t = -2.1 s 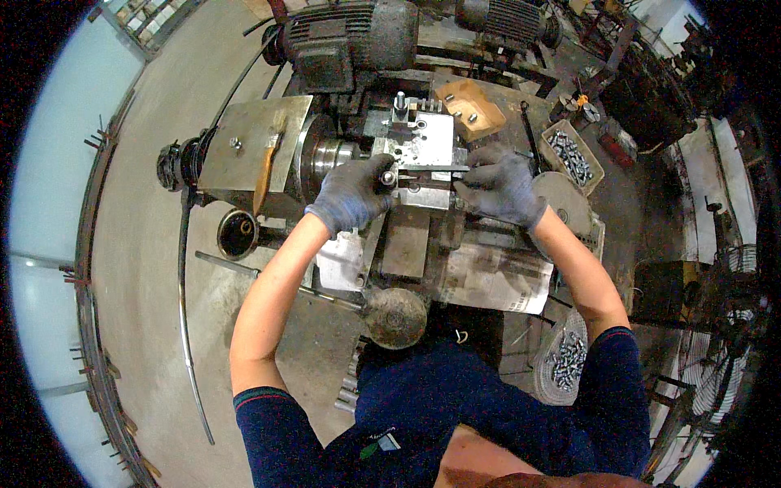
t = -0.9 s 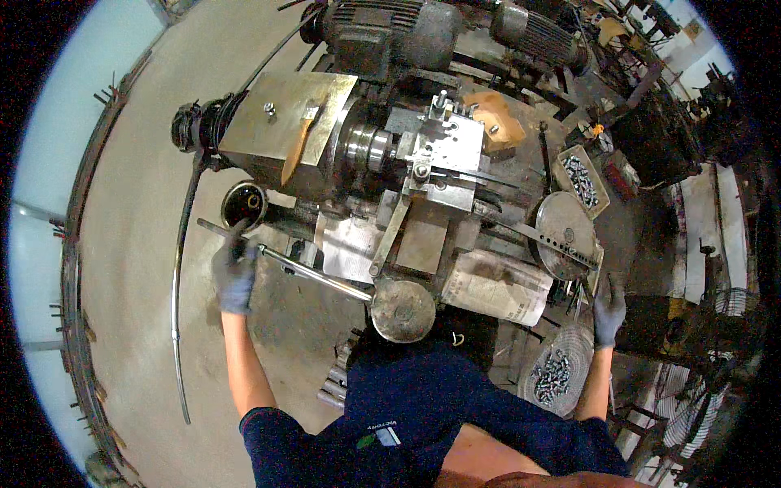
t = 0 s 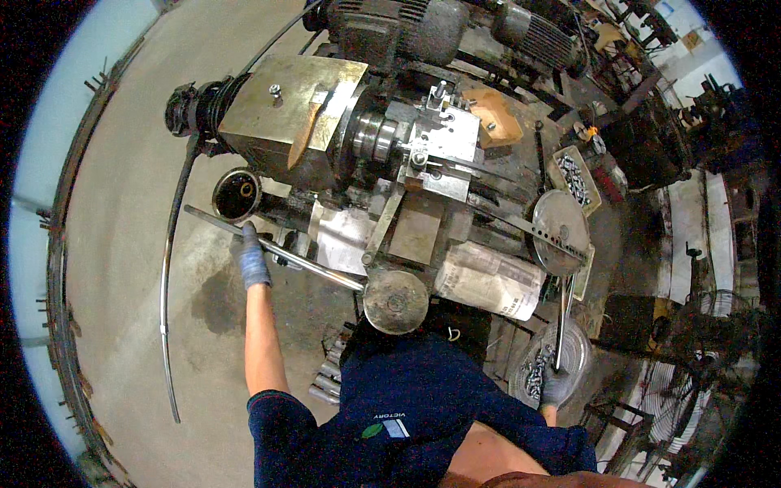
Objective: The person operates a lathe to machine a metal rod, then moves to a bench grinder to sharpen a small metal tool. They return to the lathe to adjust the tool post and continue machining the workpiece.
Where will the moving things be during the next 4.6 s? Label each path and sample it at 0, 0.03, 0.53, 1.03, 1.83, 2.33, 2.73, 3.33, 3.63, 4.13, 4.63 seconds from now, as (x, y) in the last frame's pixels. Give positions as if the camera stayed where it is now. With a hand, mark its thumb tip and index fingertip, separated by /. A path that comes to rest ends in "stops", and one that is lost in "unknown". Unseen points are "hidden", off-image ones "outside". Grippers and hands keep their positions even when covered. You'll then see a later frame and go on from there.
long flat steel bar: (470, 167) (470, 167) (470, 167) (471, 167) (464, 165) (448, 165) (441, 162) (482, 179) stops
steel tool slide block: (449, 139) (449, 139) (449, 139) (449, 139) (449, 139) (449, 139) (449, 139) (456, 130) (458, 133) (467, 132) (469, 129)
left hand: (251, 223)/(258, 229) (250, 223)/(257, 229) (393, 203)/(366, 180) (438, 178)/(403, 168) (434, 177)/(413, 160) (431, 177)/(413, 161) (432, 176)/(411, 164) (422, 155)/(435, 144) (431, 149)/(433, 148) (430, 173)/(423, 162) (437, 171)/(431, 156)
right hand: (547, 368)/(559, 360) (544, 369)/(555, 360) (546, 363)/(552, 355) (498, 201)/(492, 186) (488, 194)/(481, 178) (457, 190)/(453, 174) (456, 186)/(448, 173) (492, 152)/(480, 141) (498, 143)/(489, 156) (487, 153)/(483, 166) (467, 168)/(465, 159)

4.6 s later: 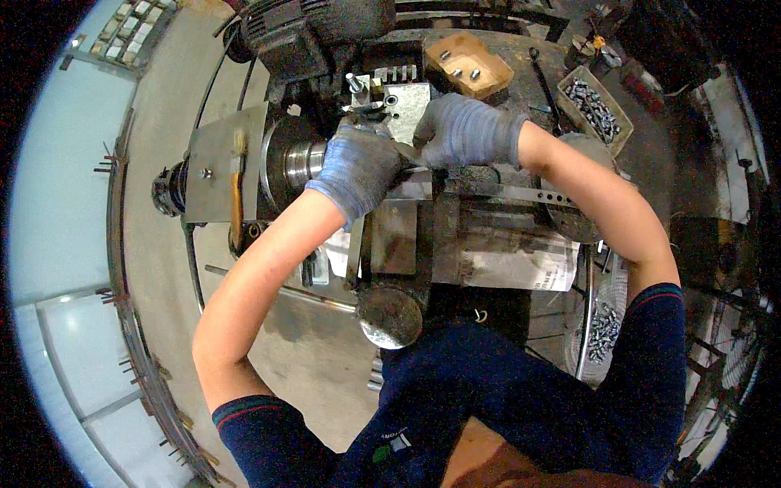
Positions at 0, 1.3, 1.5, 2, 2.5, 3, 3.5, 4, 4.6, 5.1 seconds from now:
long flat steel bar: (449, 170) (449, 170) (449, 170) (449, 170) (414, 158) (412, 155) (442, 150) stops
right hand: (421, 158)/(425, 142) (419, 143)/(401, 142) (428, 136)/(416, 133) (396, 151)/(408, 136) (423, 188)/(432, 170) (421, 198)/(425, 177) (395, 249)/(401, 197) (389, 213)/(393, 195) (424, 181)/(403, 174) (462, 158)/(426, 169)

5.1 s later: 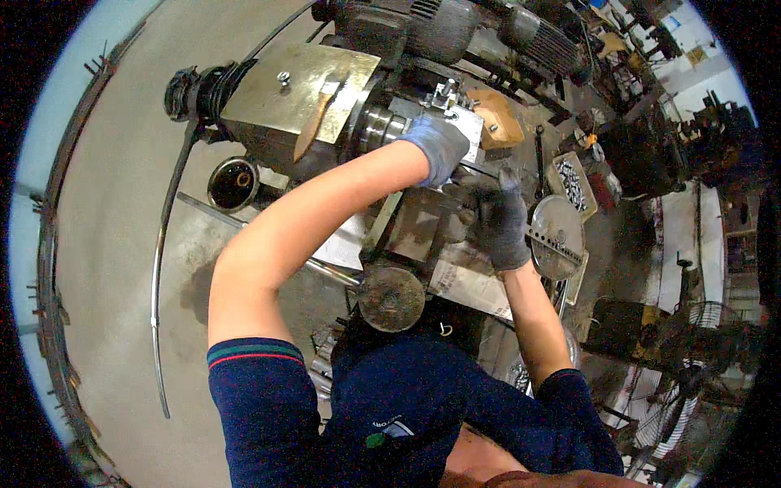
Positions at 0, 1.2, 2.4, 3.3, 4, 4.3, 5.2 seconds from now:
long flat steel bar: (482, 170) (474, 167) (477, 163) (472, 158) (473, 148) (475, 141) (456, 138)
left hand: (437, 163)/(442, 155) (407, 186)/(409, 152) (413, 199)/(414, 154) (413, 193)/(422, 155) (415, 195)/(423, 160) (412, 198)/(418, 163) (435, 194)/(417, 165)
right hand: (505, 179)/(468, 178) (496, 178)/(467, 180) (490, 185)/(474, 181) (461, 185)/(455, 169) (472, 173)/(468, 169) (486, 150)/(485, 153) (464, 172)/(457, 156)

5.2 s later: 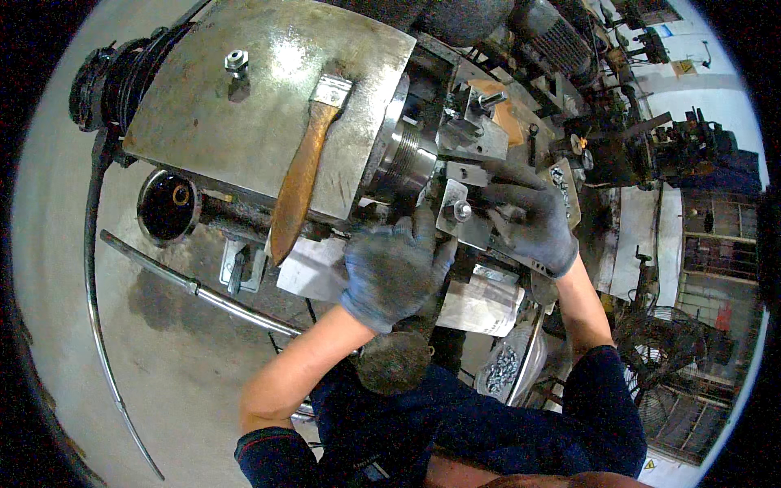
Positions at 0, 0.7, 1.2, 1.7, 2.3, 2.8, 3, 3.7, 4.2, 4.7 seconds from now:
left hand: (451, 241)/(429, 199) (452, 249)/(431, 203) (458, 245)/(437, 188) (455, 242)/(439, 183) (452, 254)/(426, 207) (454, 246)/(432, 191) (454, 248)/(437, 191) (454, 249)/(433, 196) (448, 248)/(426, 196) (446, 238)/(418, 191)
right hand: (488, 213)/(482, 191) (507, 228)/(499, 210) (499, 231)/(487, 215) (497, 232)/(484, 208) (490, 243)/(481, 216) (504, 233)/(495, 211) (495, 241)/(487, 215) (488, 245)/(478, 210) (477, 249)/(470, 213) (496, 237)/(493, 205)

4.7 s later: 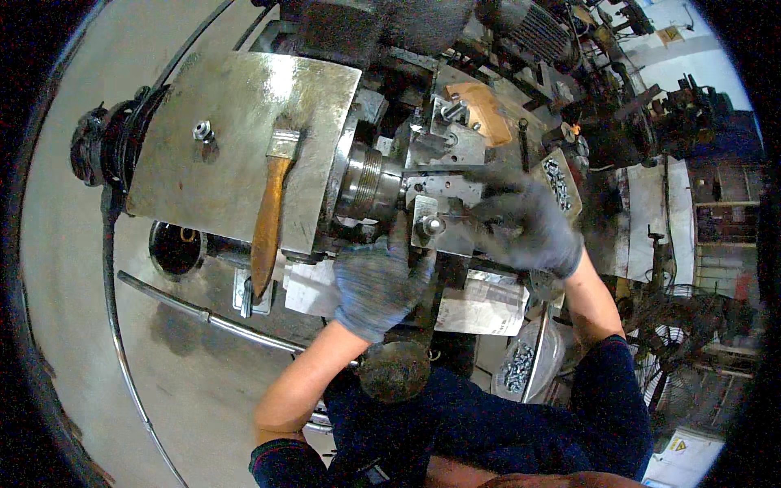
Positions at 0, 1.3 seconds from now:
long flat steel bar: (459, 170) (462, 202)
steel tool clamp with bolt: (431, 226) (417, 212)
left hand: (433, 249)/(401, 208) (421, 231)/(409, 205)
right hand: (482, 243)/(475, 213) (509, 209)/(505, 203)

